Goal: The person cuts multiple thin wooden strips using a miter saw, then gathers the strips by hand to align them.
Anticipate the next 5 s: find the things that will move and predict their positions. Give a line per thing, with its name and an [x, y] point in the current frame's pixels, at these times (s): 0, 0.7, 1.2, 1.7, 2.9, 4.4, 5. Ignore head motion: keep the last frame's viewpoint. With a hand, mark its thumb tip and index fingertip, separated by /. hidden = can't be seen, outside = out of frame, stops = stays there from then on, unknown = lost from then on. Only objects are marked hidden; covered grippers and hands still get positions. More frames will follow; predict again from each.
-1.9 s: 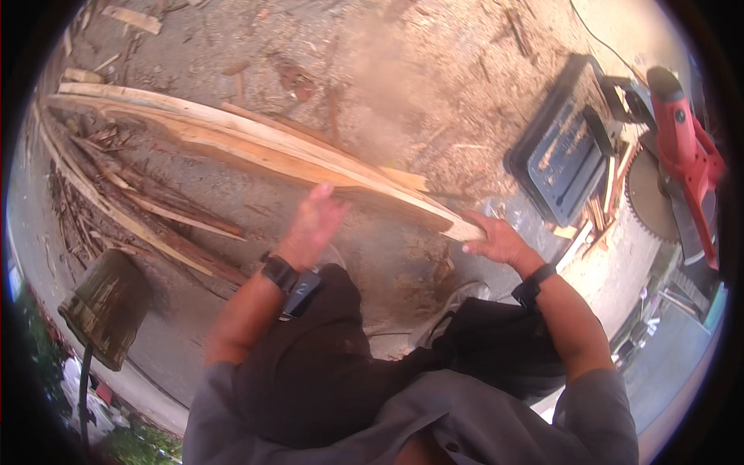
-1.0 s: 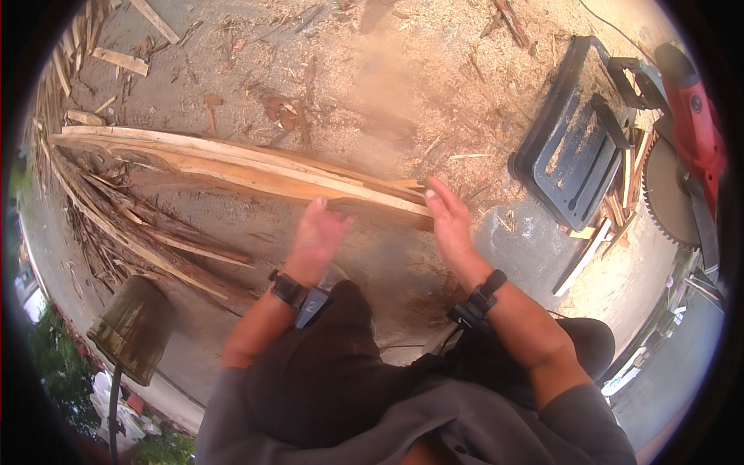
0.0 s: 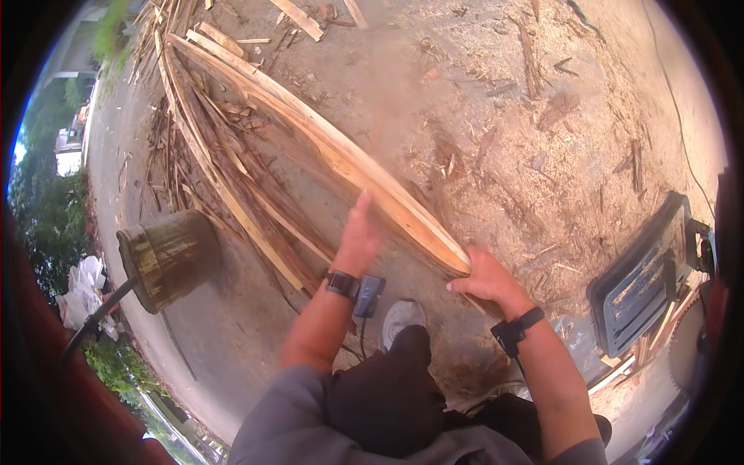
bundle of thin wooden strips: [331, 157] [340, 160] [384, 183] [495, 234] [614, 245] [627, 222] [632, 232]
left hand: [364, 187]/[377, 181] [380, 212]/[395, 199] [357, 193]/[382, 167] [482, 260]/[512, 190] [619, 237]/[610, 230] [612, 260]/[640, 257] [618, 279]/[648, 260]
right hand: [448, 288]/[458, 256] [479, 330]/[474, 293] [524, 371]/[526, 324] [573, 398]/[588, 358] [614, 372]/[632, 342] [633, 350]/[644, 340] outside

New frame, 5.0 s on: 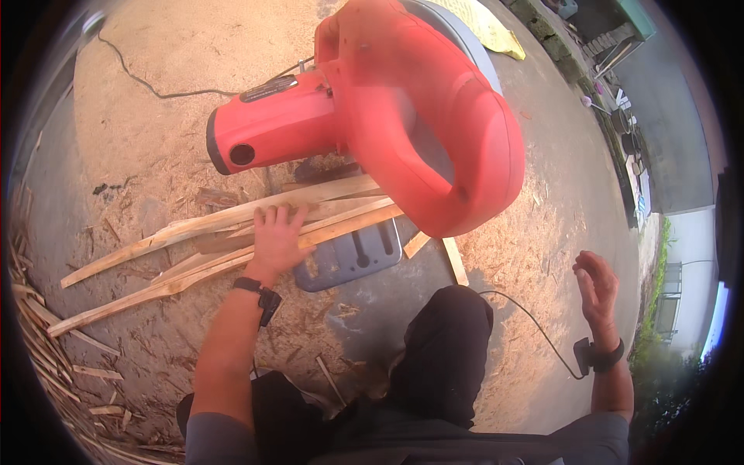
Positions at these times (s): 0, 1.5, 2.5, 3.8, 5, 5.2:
bundle of thin wooden strips: [262, 232] [241, 232] [234, 233] [288, 272] [324, 245] [319, 250]
red miter saw: [378, 110] [428, 152] [407, 147] [388, 114] stops
left hand: [310, 246]/[301, 203] [318, 239]/[310, 197] [313, 233]/[300, 192] [374, 258]/[352, 241] [318, 279]/[324, 244] [340, 292]/[350, 231]
right hand: [574, 269]/[575, 253] [420, 126]/[417, 129] [430, 120]/[421, 117] [364, 270]/[353, 253] [355, 250]/[355, 246] [352, 261]/[354, 245]

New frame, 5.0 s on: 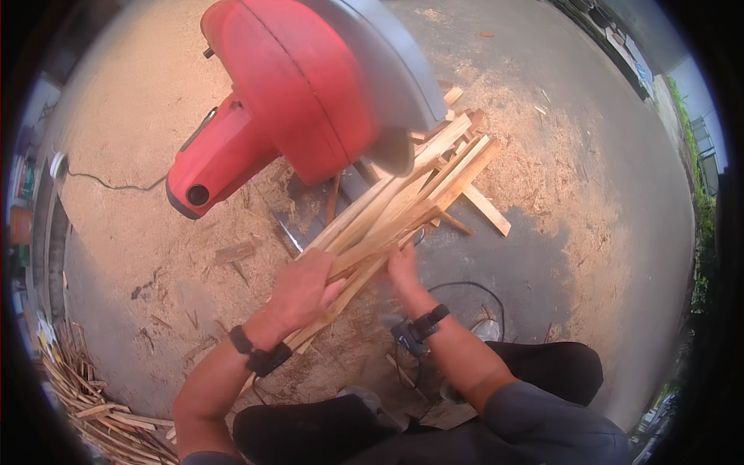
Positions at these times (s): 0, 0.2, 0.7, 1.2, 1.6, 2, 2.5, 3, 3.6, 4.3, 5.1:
bundle of thin wooden strips: [343, 250] [340, 257] [323, 272] [293, 270] [303, 265] [301, 262] [305, 259] [305, 263] [299, 266] [293, 274] [290, 275]
red miter saw: [296, 99] [296, 99] [296, 99] [296, 99] [296, 99] [296, 99] [296, 105] [334, 109] [330, 120] [350, 143] [326, 112]
left hand: [347, 285]/[338, 250] [376, 290]/[356, 226] [334, 305]/[327, 262] [331, 269]/[325, 232] [348, 257]/[348, 221] [350, 251]/[347, 219] [348, 248]/[348, 217] [346, 249]/[347, 218] [346, 247]/[342, 214] stops
right hand: [378, 241]/[379, 237] [379, 253]/[376, 237] [363, 252]/[362, 245] [353, 220]/[353, 213] [365, 219]/[361, 221] [430, 272]/[420, 216] [308, 22]/[345, 19] [295, 61]/[323, 83] [294, 83]/[326, 93] [343, 160]/[360, 134] outside/[402, 5]

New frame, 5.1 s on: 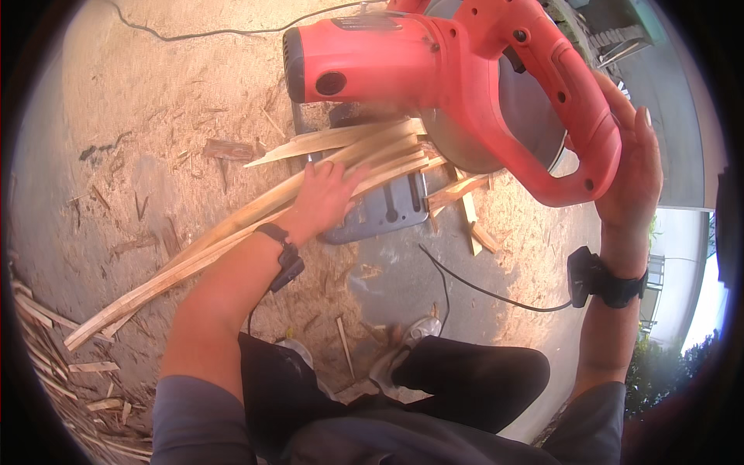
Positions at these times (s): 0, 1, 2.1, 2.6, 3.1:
bundle of thin wooden strips: [285, 200] [297, 240] [314, 238] [309, 234] [317, 232]
left hand: [350, 201]/[366, 164] [331, 235]/[318, 194] [330, 254]/[340, 206] [360, 219]/[381, 188] [347, 221]/[357, 176]
right hand: [637, 112]/[588, 82] [330, 225]/[313, 215] [431, 192]/[411, 183] [451, 176]/[435, 168] [397, 238]/[411, 214]

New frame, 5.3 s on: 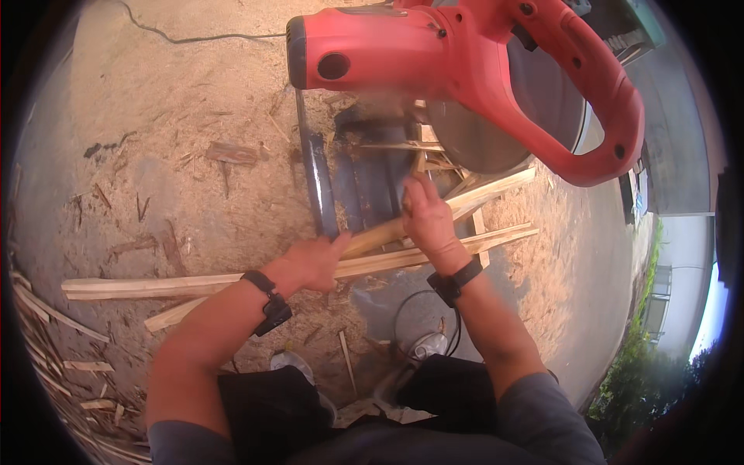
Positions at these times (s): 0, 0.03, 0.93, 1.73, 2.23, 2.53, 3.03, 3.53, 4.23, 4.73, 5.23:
bundle of thin wooden strips: [320, 265] [321, 264] [308, 252] [324, 234] [321, 224] [319, 217] [318, 216] [302, 226] [290, 187] [298, 183] [301, 185]
short wooden stick: [416, 177] [427, 184] [431, 223] [471, 238] [463, 242] [470, 221] [431, 234] [504, 239] [483, 190] stops
left hand: [331, 281]/[342, 236] [330, 280]/[341, 236] [322, 266]/[335, 222] [312, 261]/[327, 214] [308, 251]/[322, 205] [305, 244]/[320, 199] [303, 243]/[317, 196] [280, 259]/[280, 208] [279, 213]/[272, 176] [296, 203]/[291, 171] [301, 206]/[297, 174]
right hand: [400, 213]/[394, 192] [413, 206]/[408, 184] [444, 259]/[430, 244] [476, 261]/[471, 251] [470, 281]/[463, 270] [464, 243]/[461, 230] [439, 267]/[433, 257] [500, 262]/[499, 249] [616, 231]/[628, 201] [628, 64]/[608, 31] [541, 4]/[510, 33]

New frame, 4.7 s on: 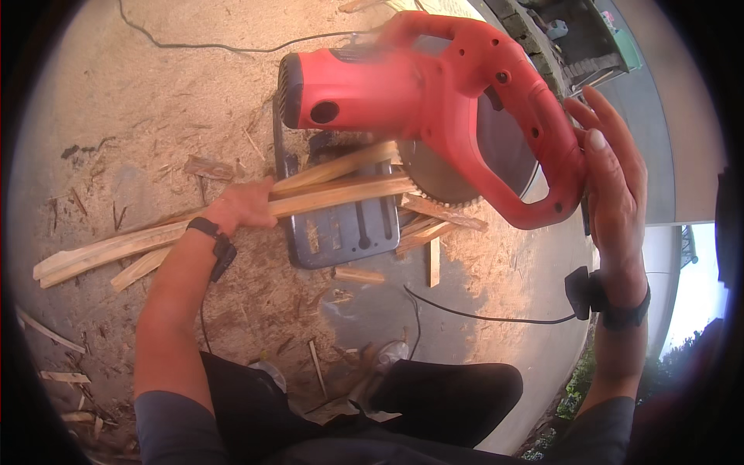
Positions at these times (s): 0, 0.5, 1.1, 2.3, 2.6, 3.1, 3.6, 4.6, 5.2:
bundle of thin wooden strips: [273, 200] [275, 202] [273, 201] [245, 251] [287, 237] [275, 205] [273, 201] [281, 239] [299, 219]
red miter saw: [448, 105] [447, 107] [441, 117] [448, 106] [450, 101] [443, 115] [428, 142] [450, 108] [454, 113]
left hand: [271, 220]/[267, 188] [275, 222]/[271, 191] [275, 221]/[272, 186] [228, 268]/[231, 241] [335, 242]/[336, 219] [306, 212]/[304, 182] [304, 210]/[301, 176] [275, 263]/[296, 213] [316, 243]/[322, 194]
right hand: [586, 131]/[577, 92] [521, 69]/[487, 88] [503, 114]/[488, 110] [510, 66]/[498, 87] [507, 56]/[495, 80] [502, 87]/[482, 92] [481, 151]/[473, 137] [519, 46]/[491, 48] [523, 61]/[463, 49]

